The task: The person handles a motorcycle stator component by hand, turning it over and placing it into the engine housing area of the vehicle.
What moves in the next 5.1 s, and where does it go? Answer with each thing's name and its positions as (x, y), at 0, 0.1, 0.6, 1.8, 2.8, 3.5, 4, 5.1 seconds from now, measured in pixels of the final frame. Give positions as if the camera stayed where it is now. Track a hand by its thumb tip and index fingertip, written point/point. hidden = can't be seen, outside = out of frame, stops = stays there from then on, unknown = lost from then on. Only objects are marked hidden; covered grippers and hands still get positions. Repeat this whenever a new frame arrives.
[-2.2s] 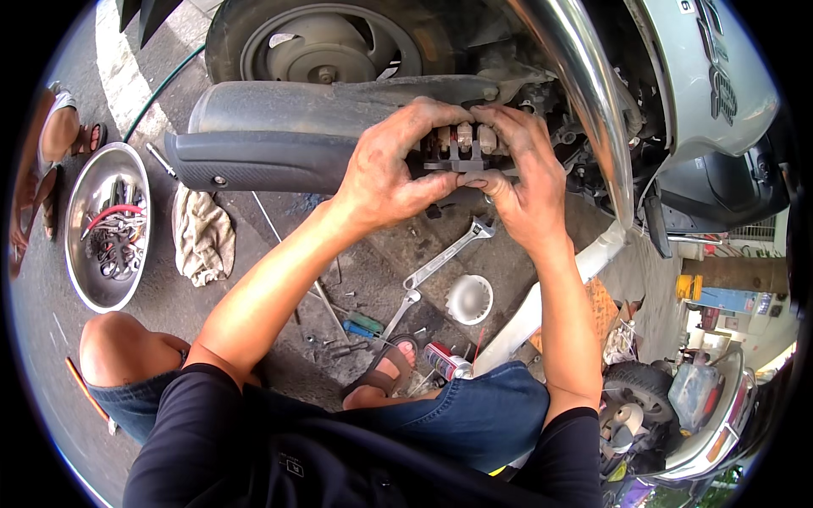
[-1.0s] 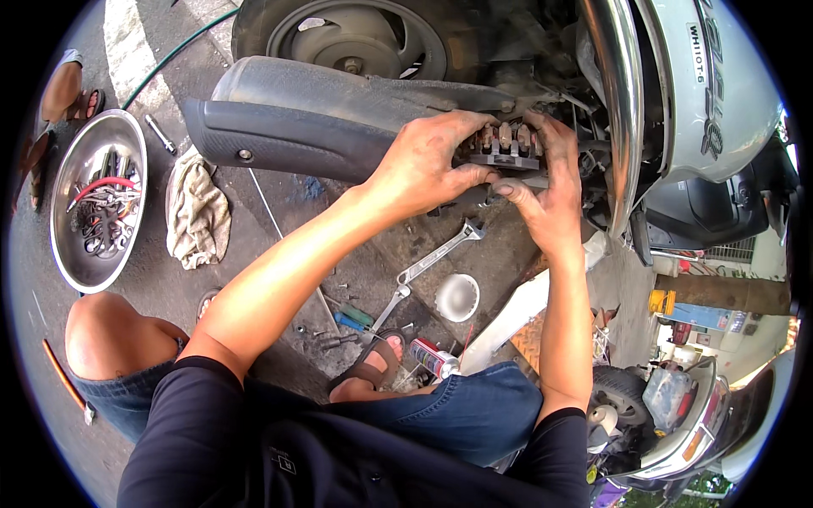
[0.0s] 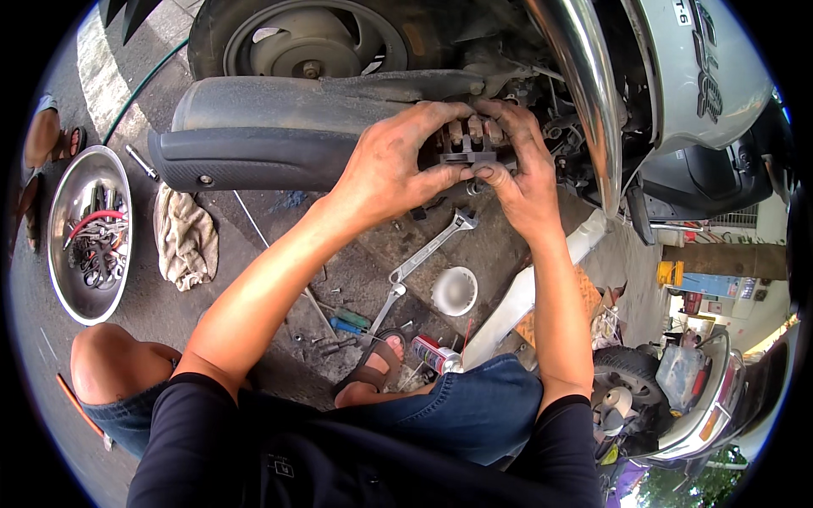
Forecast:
right hand: (473, 172)/(491, 105) (471, 174)/(489, 107) (469, 174)/(483, 113) (460, 183)/(491, 107) (465, 172)/(489, 105) (467, 172)/(484, 113) (475, 166)/(498, 107) (483, 176)/(502, 115)

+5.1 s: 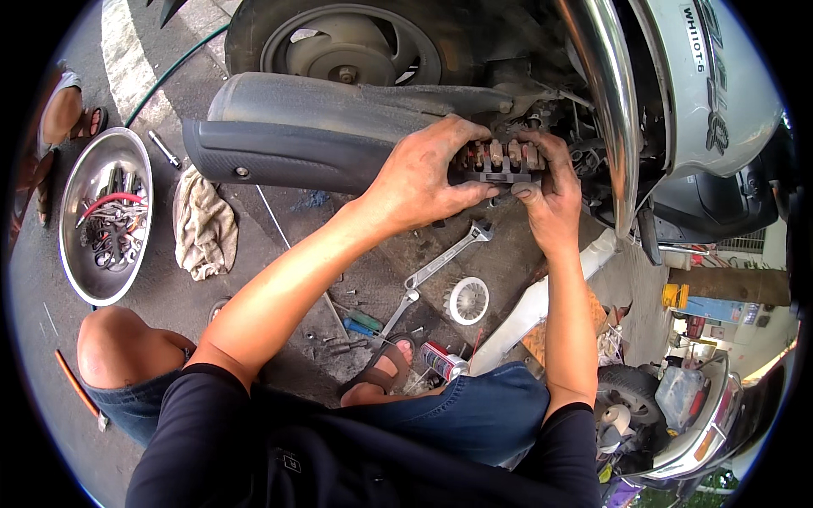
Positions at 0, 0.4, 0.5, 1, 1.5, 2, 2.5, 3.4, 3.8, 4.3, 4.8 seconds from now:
motorcycle stator with copper coils: (500, 159) (488, 159) (494, 159) (483, 161) (475, 122) (455, 125) (442, 101) (444, 106) (447, 107) (462, 124) (475, 136)
left hand: (483, 189)/(483, 135) (481, 191)/(483, 131) (484, 189)/(485, 131) (471, 188)/(479, 135) (471, 141)/(460, 101) (459, 85)/(451, 73) (480, 67)/(449, 62) (430, 61)/(438, 50) (433, 64)/(439, 50) (485, 80)/(457, 62) (463, 153)/(468, 105)
right hand: (506, 190)/(525, 133) (489, 193)/(511, 128) (491, 193)/(512, 128) (484, 193)/(502, 132) (476, 116)/(492, 82) (467, 126)/(493, 90) (459, 101)/(466, 73) (464, 116)/(466, 91) (465, 118)/(468, 85) (472, 115)/(482, 75) (484, 142)/(509, 111)

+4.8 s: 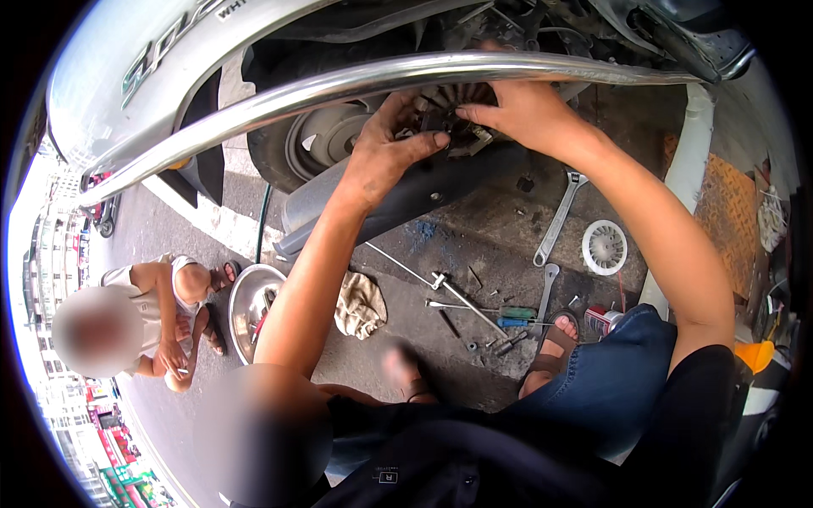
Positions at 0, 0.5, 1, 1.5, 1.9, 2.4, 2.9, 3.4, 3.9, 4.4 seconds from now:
motorcycle stator with copper coils: (451, 114) (453, 141) (436, 162) (421, 169) (444, 149) (423, 141) (432, 119) (441, 117) (447, 117) (440, 107)
left hand: (444, 138)/(428, 97) (442, 179)/(430, 116) (442, 183)/(441, 120) (443, 183)/(423, 117) (424, 176)/(410, 115) (442, 162)/(421, 116) (437, 139)/(395, 104) (449, 139)/(403, 105) (450, 143)/(406, 107) (429, 118)/(406, 98)
right hand: (462, 111)/(461, 68) (488, 157)/(495, 130) (453, 171)/(466, 161) (435, 181)/(449, 159) (471, 167)/(483, 149) (453, 144)/(432, 96) (450, 135)/(428, 87) (456, 128)/(432, 87) (462, 131)/(437, 87) (451, 125)/(429, 77)

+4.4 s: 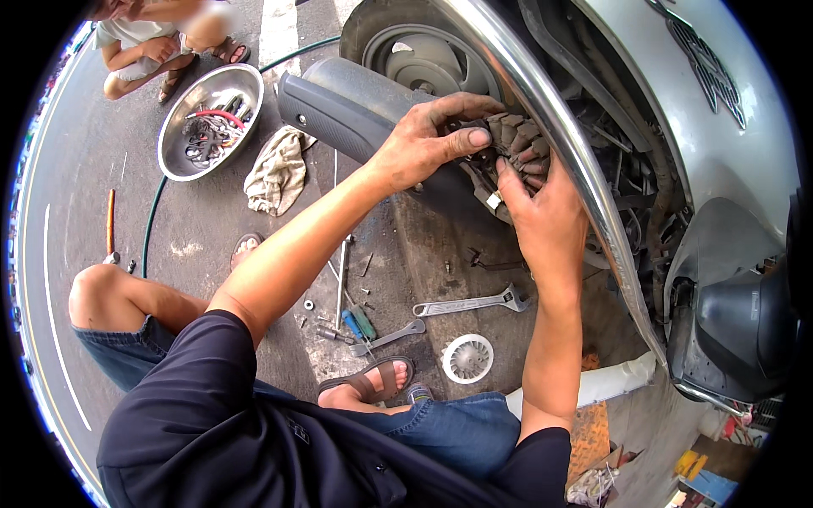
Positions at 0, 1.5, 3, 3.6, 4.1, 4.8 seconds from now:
motorcycle stator with copper coils: (508, 149) (476, 126) (463, 122) (461, 121) (461, 121) (491, 131)
left hand: (493, 144)/(498, 114) (479, 93)/(468, 97) (469, 84)/(456, 93) (455, 81)/(458, 84) (458, 80)/(467, 82) (475, 98)/(470, 115)
right hand: (498, 166)/(531, 126) (476, 135)/(503, 90) (466, 134)/(489, 85) (464, 132)/(488, 84) (463, 132)/(488, 81) (485, 137)/(522, 111)

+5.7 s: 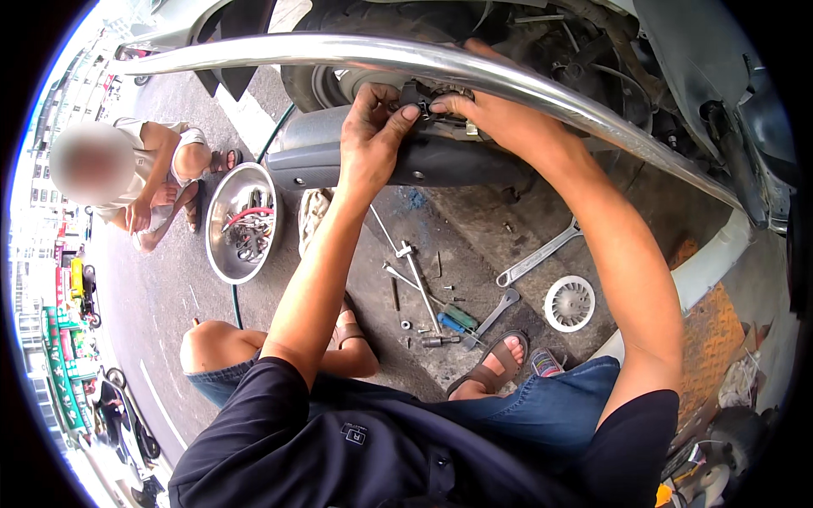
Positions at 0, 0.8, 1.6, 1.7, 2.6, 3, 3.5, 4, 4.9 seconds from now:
motorcycle stator with copper coils: (433, 102) (437, 107) (433, 109) (430, 111) (481, 116) (494, 121) (499, 130) stops
left hand: (416, 107)/(401, 100) (424, 113)/(416, 88) (427, 119)/(415, 88) (429, 125)/(417, 92) (479, 151)/(467, 90) (496, 157)/(476, 93) (502, 170)/(488, 102) (506, 167)/(493, 102) (499, 162)/(488, 104)
right hand: (435, 110)/(447, 57) (435, 116)/(439, 60) (442, 116)/(446, 63) (441, 118)/(446, 63) (478, 150)/(493, 82) (494, 152)/(511, 86) (489, 171)/(496, 93) (488, 168)/(507, 97) (480, 168)/(501, 100)

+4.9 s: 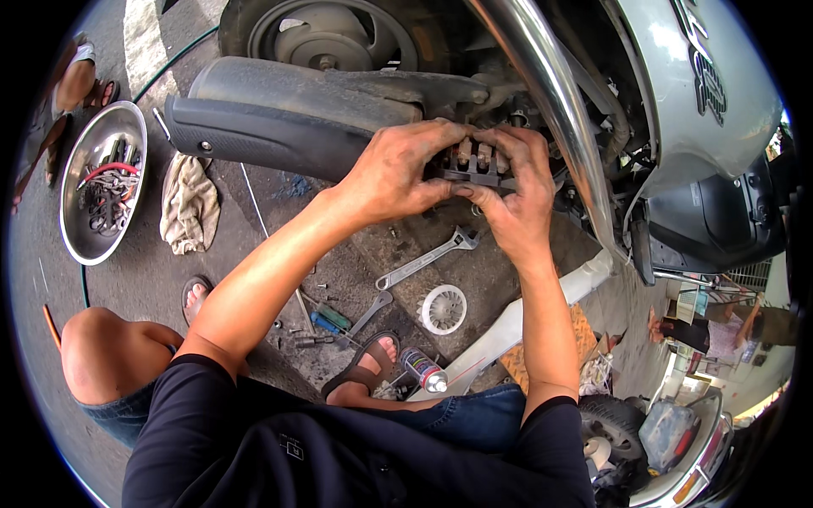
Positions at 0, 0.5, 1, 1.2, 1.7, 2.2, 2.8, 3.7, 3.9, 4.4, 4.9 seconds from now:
motorcycle stator with copper coils: (476, 161) (490, 162) (497, 153) (493, 144) (486, 154) (477, 134) (427, 103) (423, 120) (430, 121) (446, 114) (452, 71)
left hand: (451, 186)/(468, 132) (468, 197)/(466, 130) (486, 187)/(479, 119) (486, 179)/(479, 110) (463, 178)/(468, 120) (466, 130)/(451, 93) (426, 33)/(413, 40) (444, 69)/(425, 79) (442, 65)/(434, 85) (450, 67)/(435, 74) (447, 29)/(434, 14)
right hand: (448, 194)/(486, 135) (486, 199)/(512, 135) (482, 187)/(524, 123) (470, 176)/(521, 116) (455, 181)/(506, 130) (501, 124)/(506, 97) (443, 69)/(463, 73) (464, 95)/(467, 78) (447, 140)/(455, 121) (480, 143)/(489, 129) (474, 123)/(476, 117)

